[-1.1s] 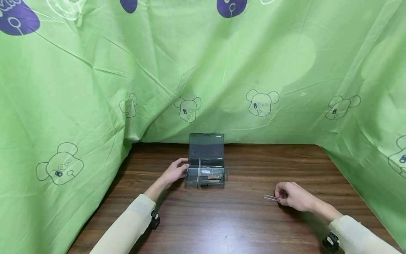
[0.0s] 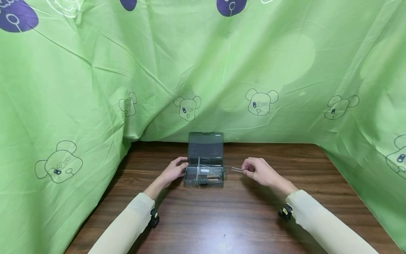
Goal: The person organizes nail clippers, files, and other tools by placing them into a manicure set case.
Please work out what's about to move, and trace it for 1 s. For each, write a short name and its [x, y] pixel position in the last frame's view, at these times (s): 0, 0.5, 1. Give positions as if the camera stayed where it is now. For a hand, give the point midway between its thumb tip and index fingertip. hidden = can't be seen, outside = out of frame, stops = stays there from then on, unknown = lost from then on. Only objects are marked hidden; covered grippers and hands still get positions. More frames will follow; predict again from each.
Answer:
small clear plastic tube: [238, 169] [221, 163] [211, 159]
right hand: [244, 173] [226, 165] [216, 161]

